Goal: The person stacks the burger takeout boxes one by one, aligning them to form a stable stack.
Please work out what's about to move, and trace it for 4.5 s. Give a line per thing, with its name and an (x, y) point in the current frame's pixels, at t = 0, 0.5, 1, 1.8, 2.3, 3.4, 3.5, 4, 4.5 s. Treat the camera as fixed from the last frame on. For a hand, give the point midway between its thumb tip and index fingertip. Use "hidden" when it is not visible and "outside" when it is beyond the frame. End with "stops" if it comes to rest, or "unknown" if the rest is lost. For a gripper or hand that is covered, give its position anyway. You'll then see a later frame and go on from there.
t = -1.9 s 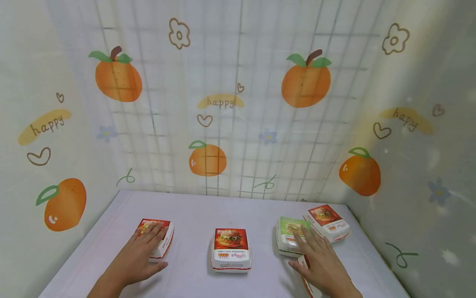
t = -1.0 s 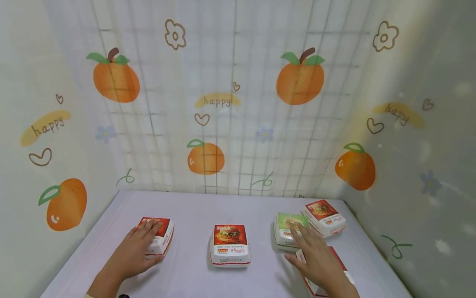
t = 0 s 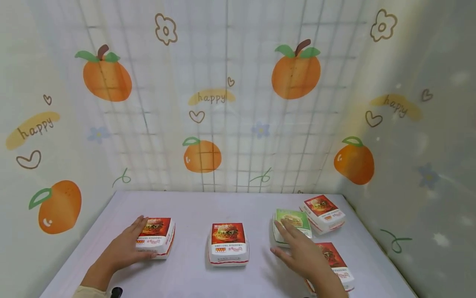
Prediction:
small red and white burger box: (155, 237) (165, 241) (165, 241) (168, 240) (172, 233) (200, 221) (202, 221) (211, 221) (217, 222)
left hand: (170, 231) (174, 233) (175, 233) (178, 233) (181, 228) (208, 218) (210, 217) (219, 217) (224, 218)
right hand: (286, 231) (266, 236) (263, 235) (255, 235) stops

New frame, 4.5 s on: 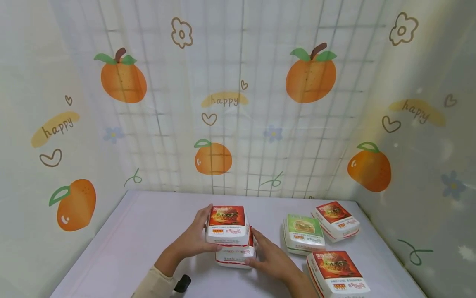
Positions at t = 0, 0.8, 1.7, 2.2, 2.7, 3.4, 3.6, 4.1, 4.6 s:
small red and white burger box: (228, 225) (236, 229) stops
left hand: (234, 221) (242, 224) stops
right hand: (262, 238) (266, 233) (268, 230) (268, 230) (269, 230) (270, 230) (271, 230) (285, 231) (303, 228)

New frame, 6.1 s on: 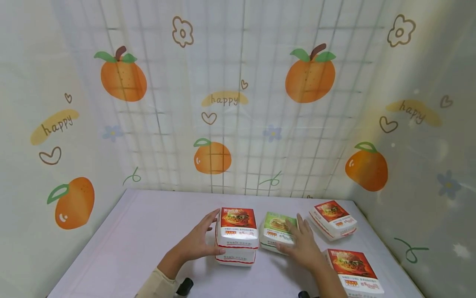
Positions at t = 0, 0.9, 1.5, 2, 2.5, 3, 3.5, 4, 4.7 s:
green and white burger box: (280, 232) (278, 231) (277, 231) (277, 231) (278, 228) (282, 219) (284, 213) (283, 204) (274, 199)
right hand: (294, 228) (293, 228) (292, 229) (293, 229) (299, 225) (302, 217) (305, 210) (305, 203) (297, 198)

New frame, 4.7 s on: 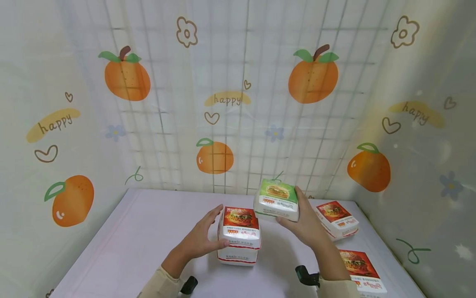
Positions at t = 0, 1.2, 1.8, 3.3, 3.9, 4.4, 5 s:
green and white burger box: (277, 199) (251, 203) (244, 208) stops
right hand: (299, 199) (273, 201) (266, 205) (265, 208) (264, 207) (264, 208) (268, 209)

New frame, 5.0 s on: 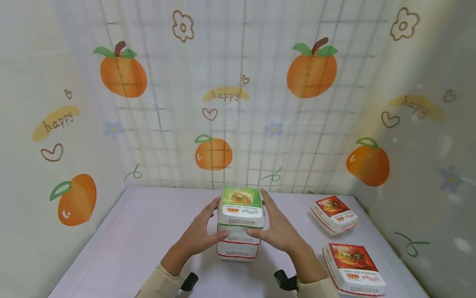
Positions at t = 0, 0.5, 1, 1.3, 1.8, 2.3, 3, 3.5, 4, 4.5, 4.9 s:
large red and white burger box: (353, 268) (353, 268) (353, 268) (353, 268) (353, 268) (352, 269) (341, 261) (331, 256) (328, 253) (322, 249) (321, 248)
right hand: (268, 205) (281, 209) (301, 216) (310, 220) (332, 232) (346, 238) (340, 233) (332, 235) (341, 249) (337, 247) (337, 247)

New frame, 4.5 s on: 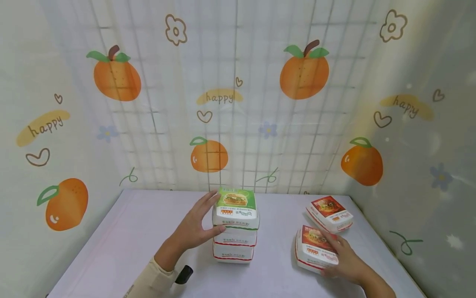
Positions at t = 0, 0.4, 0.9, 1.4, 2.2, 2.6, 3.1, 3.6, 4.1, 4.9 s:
large red and white burger box: (318, 249) (317, 248) (311, 243) (306, 234) (299, 215) (296, 206) (292, 200) (286, 196) (277, 191) (264, 188)
right hand: (333, 247) (333, 247) (332, 238) (326, 231) (321, 215) (319, 206) (316, 199) (310, 194) (300, 189) (288, 187)

